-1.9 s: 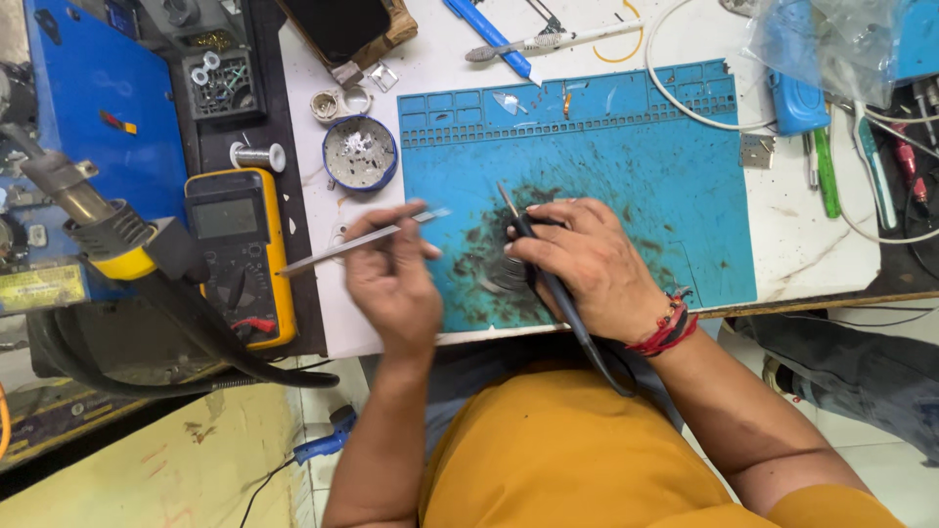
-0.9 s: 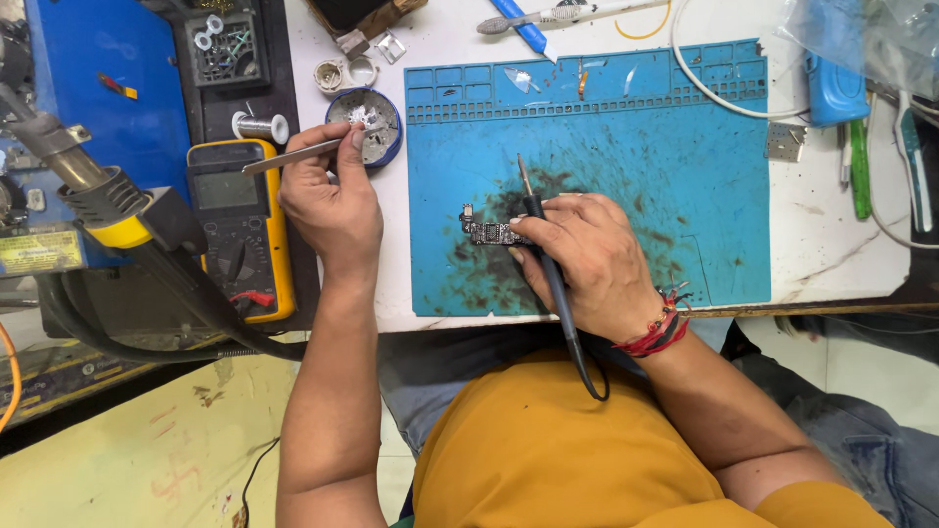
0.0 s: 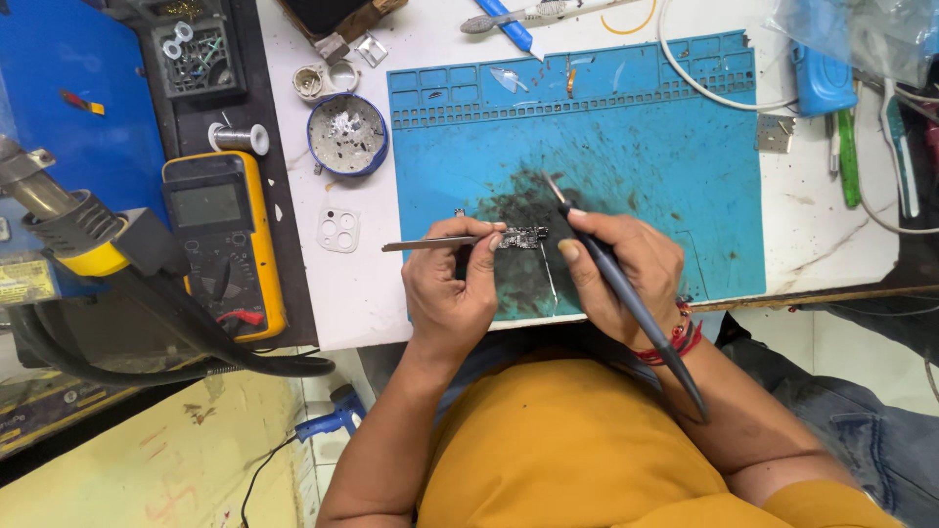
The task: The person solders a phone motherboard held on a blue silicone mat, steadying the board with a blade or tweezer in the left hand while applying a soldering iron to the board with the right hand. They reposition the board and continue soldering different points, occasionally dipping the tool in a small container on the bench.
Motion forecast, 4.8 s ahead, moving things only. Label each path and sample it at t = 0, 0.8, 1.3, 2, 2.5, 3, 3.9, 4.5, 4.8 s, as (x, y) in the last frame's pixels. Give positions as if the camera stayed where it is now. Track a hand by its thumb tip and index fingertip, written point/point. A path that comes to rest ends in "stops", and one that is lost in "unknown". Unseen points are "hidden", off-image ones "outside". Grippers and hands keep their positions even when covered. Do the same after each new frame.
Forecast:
metal tweezers: (445, 242) (469, 244) (466, 242) stops
dark gray soldering iron: (622, 287) (643, 298) (643, 297) (644, 300) (644, 302) (643, 301) (640, 307) (633, 301) (638, 308)
left hand: (494, 233)/(486, 226) (513, 238)/(509, 234) (508, 236)/(504, 232) stops
right hand: (568, 243)/(582, 219) (578, 253)/(584, 261) stops

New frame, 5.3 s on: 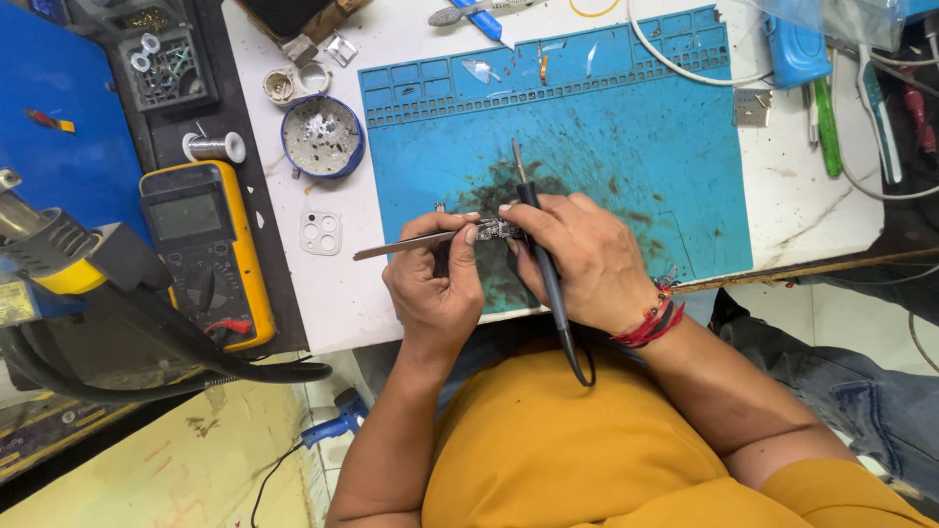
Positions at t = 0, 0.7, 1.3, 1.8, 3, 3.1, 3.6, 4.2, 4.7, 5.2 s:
metal tweezers: (417, 243) (424, 233) (449, 229) stops
dark gray soldering iron: (546, 264) (598, 267) (635, 279) (634, 281) (636, 283) (633, 284) (634, 286) stops
phone motherboard: (490, 229) (502, 197) (497, 188) stops
left hand: (469, 226)/(458, 217) (474, 221)/(467, 213) (495, 220)/(487, 218) stops
right hand: (522, 247)/(513, 210) (547, 224)/(569, 190) (561, 242)/(570, 243) (561, 244)/(570, 246) (561, 244)/(570, 248) (561, 244)/(570, 247) (560, 245)/(570, 249) (556, 248)/(564, 250) stops

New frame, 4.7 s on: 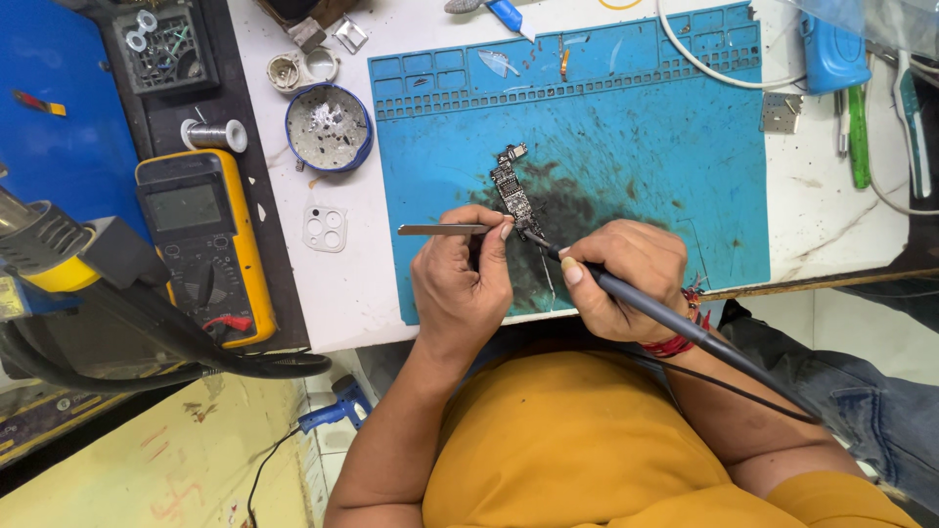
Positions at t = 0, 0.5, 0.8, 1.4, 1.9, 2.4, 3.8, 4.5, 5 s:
dark gray soldering iron: (648, 305) (649, 305) (646, 305) (648, 308) (639, 304) (637, 305) (648, 309) (648, 307) (565, 263)
right hand: (569, 256)/(576, 258) (568, 256)/(576, 258) (569, 258)/(577, 260) (568, 258)/(578, 259) (569, 254)/(579, 256) (568, 255)/(579, 255) (574, 256)/(583, 259) (575, 258)/(583, 259) (527, 248)/(543, 204)

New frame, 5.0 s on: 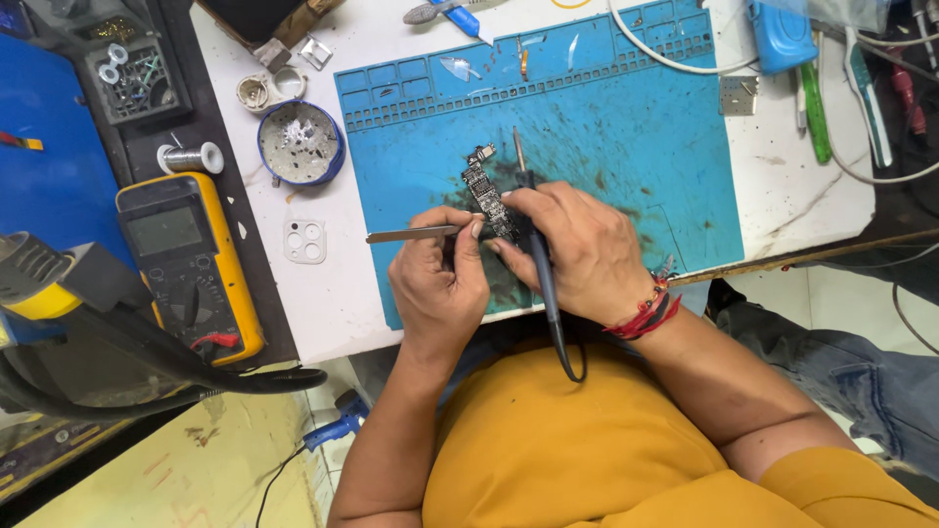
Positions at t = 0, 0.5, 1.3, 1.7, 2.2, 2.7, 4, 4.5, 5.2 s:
dark gray soldering iron: (540, 254) (531, 249) (621, 271) stops
phone motherboard: (487, 197) (484, 223) (492, 217) stops
right hand: (502, 242)/(513, 197) (518, 231)/(505, 196) (548, 232)/(549, 230) stops

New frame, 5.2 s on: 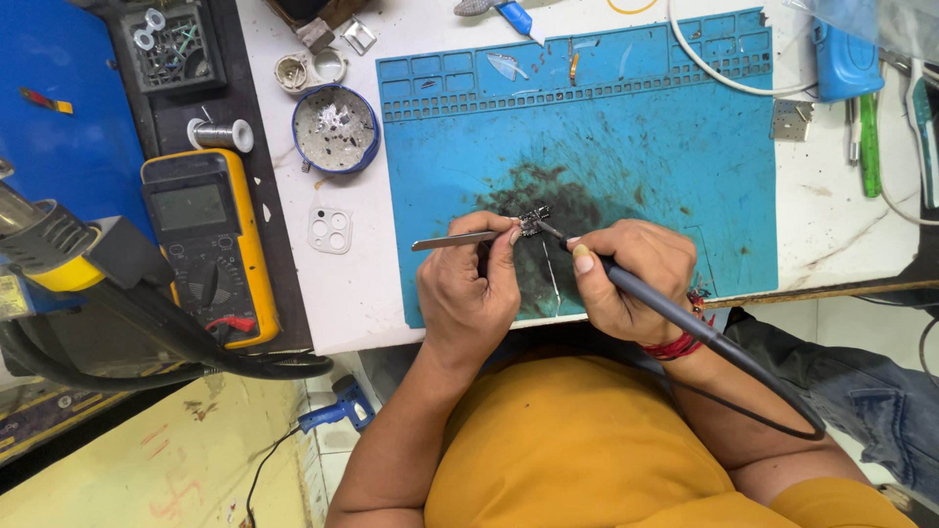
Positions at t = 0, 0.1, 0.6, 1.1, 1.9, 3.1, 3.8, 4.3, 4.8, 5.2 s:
dark gray soldering iron: (653, 299) (650, 301) (650, 302) (653, 300) (643, 303) (643, 308) (644, 306) (643, 307) (644, 306) (618, 293)
right hand: (581, 247)/(585, 249) (580, 246)/(585, 248) (579, 247)/(584, 249) (580, 247)/(584, 249) (577, 248)/(582, 249) (571, 253)/(574, 255) (575, 250)/(577, 250) (574, 250)/(578, 253) (574, 254)/(578, 256) (567, 241)/(564, 216)

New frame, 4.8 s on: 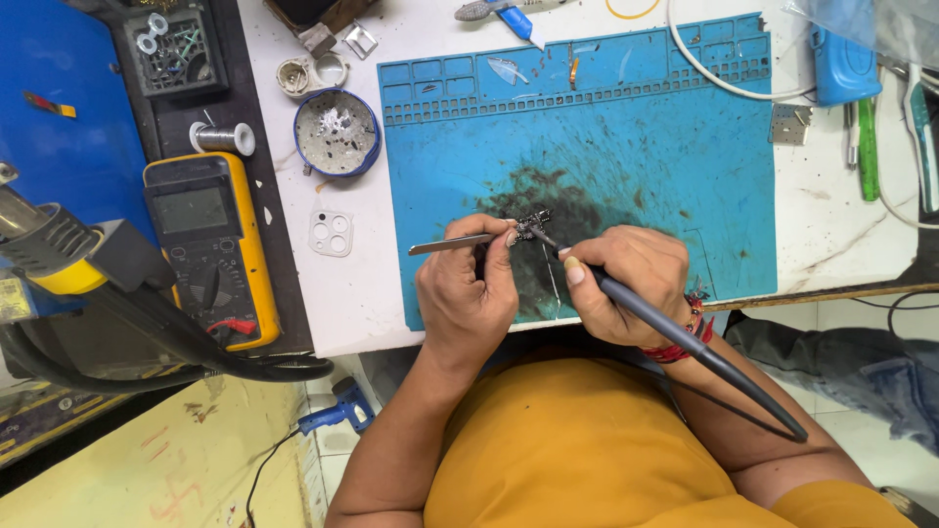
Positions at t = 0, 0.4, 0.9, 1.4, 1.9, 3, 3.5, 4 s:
metal tweezers: (462, 242) (460, 240) (458, 240) (457, 238) (441, 242) (459, 237) stops
dark gray soldering iron: (643, 309) (617, 296) (580, 279) (610, 289) (585, 280) (649, 297) stops
phone motherboard: (524, 229) (521, 229) (505, 207) (506, 209) (506, 206) stops
right hand: (572, 257)/(577, 259) (566, 244)/(563, 219) (541, 250)/(554, 212) (556, 234)/(564, 209) (549, 239)/(556, 212) (572, 257)/(577, 254) stops

